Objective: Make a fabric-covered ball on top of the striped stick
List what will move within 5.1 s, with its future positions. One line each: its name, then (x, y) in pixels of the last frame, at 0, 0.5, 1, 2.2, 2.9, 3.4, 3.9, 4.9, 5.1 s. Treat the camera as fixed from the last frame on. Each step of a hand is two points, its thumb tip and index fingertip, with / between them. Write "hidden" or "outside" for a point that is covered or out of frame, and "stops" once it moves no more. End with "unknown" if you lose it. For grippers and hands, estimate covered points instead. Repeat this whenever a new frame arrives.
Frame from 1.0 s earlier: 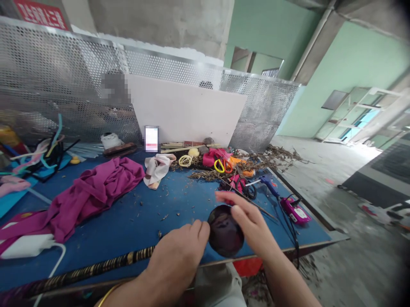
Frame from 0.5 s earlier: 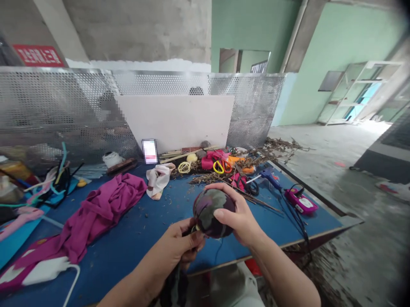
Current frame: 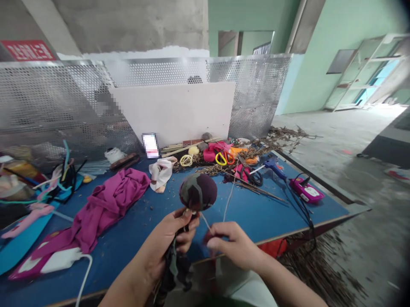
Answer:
striped stick with camouflage fabric ball: (198, 194) (206, 204) (204, 208) (204, 201) (207, 205) (202, 206) stops
thin grey string: (227, 203) (227, 195) (222, 200) (222, 195) (223, 200) (223, 202) (237, 189) (224, 193) (224, 199)
left hand: (195, 211)/(196, 217) (206, 228)/(204, 227) (204, 227)/(202, 227) (206, 222)/(205, 221) (209, 226)/(206, 225) (205, 226)/(201, 227) (198, 220)/(194, 227) (204, 216)/(200, 223) (203, 217)/(199, 225)
right hand: (213, 241)/(204, 239) (225, 215)/(223, 236) (225, 224)/(224, 246) (225, 230)/(217, 250) (216, 230)/(222, 255) (213, 231)/(218, 255) (216, 210)/(222, 224) (216, 213)/(222, 234) (209, 221)/(218, 246)

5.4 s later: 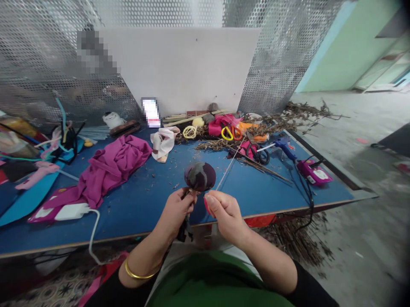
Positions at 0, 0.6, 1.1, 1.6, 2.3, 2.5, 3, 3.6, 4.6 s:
striped stick with camouflage fabric ball: (200, 177) (184, 172) (208, 179) (232, 190) (239, 199) (236, 196) (235, 207) (237, 217) (234, 216)
left hand: (202, 189)/(197, 197) (180, 194)/(181, 201) (204, 198)/(197, 206) (213, 207)/(216, 195) (209, 209)/(219, 196) (207, 206)/(218, 194) (205, 214)/(216, 206) (210, 217)/(213, 219) (217, 224)/(215, 229)
right hand: (207, 196)/(214, 218) (236, 181)/(246, 159) (202, 204)/(214, 161) (266, 159)/(234, 165) (231, 198)/(235, 179) (232, 202)/(235, 171) (235, 206)/(228, 188) (251, 223)/(228, 198) (262, 211)/(227, 185)

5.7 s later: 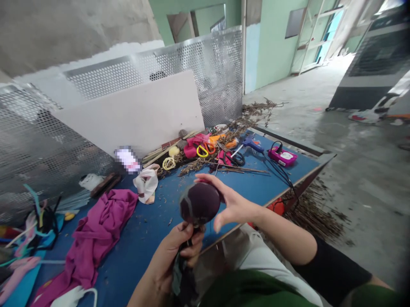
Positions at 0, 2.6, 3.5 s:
striped stick with camouflage fabric ball: (200, 204) (198, 206) (182, 204)
thin grey string: (198, 197) (198, 197) (195, 224)
left hand: (195, 223)/(199, 229) (207, 225)/(205, 223) (183, 222)/(184, 224)
right hand: (206, 230)/(196, 182) (188, 218)/(193, 187) (199, 231)/(187, 204)

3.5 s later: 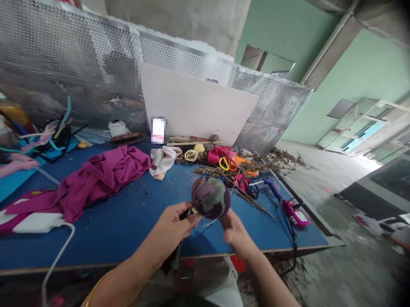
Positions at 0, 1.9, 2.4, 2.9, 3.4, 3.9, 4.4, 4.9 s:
striped stick with camouflage fabric ball: (210, 198) (209, 190) (209, 195) (203, 191) (209, 190) (215, 186) (220, 192) (216, 191)
thin grey string: (210, 223) (234, 198) (234, 189) (236, 190) (238, 191) (245, 182) stops
left hand: (207, 215)/(202, 217) (197, 210)/(201, 208) (209, 214)/(201, 214) (205, 207)/(198, 207) (199, 207)/(201, 199) (201, 204)/(203, 200) (198, 230)/(198, 215) (206, 218)/(213, 211)
right hand: (224, 233)/(208, 201) (216, 217)/(218, 235) (224, 215)/(218, 238) unknown

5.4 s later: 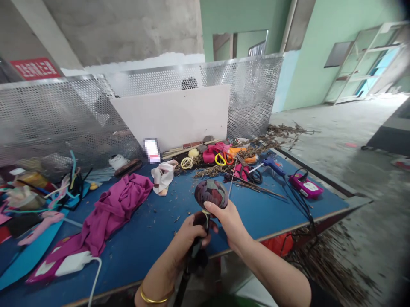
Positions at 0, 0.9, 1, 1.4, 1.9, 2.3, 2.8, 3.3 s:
striped stick with camouflage fabric ball: (210, 196) (200, 196) (203, 198) (209, 207) (199, 202) (202, 203) (207, 207) (191, 203)
thin grey string: (231, 182) (219, 193) (219, 194) (223, 185) (222, 191) (213, 195) (215, 196) (218, 209)
left hand: (208, 234)/(211, 226) (200, 213)/(199, 216) (200, 216)/(201, 219) (203, 225)/(203, 228) (193, 224)/(194, 231) (204, 221)/(205, 220) (202, 224)/(207, 221) (190, 227)/(190, 228)
right hand: (204, 203)/(206, 199) (223, 208)/(223, 226) (219, 217)/(219, 236) (212, 208)/(210, 222) (207, 215)/(215, 219) (211, 241)/(206, 261) (206, 224)/(208, 246) (223, 249)/(223, 273)

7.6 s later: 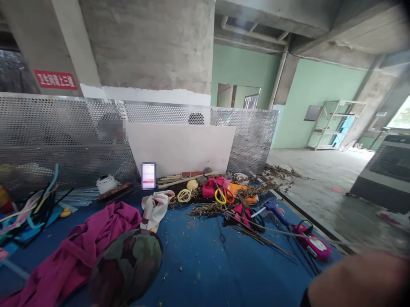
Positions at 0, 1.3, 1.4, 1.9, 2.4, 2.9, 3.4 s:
striped stick with camouflage fabric ball: hidden (180, 187) (183, 191) (188, 236) (201, 286) outside (190, 273)
thin grey string: hidden (191, 229) (192, 242) (206, 254) (182, 301) (215, 242) (215, 263)

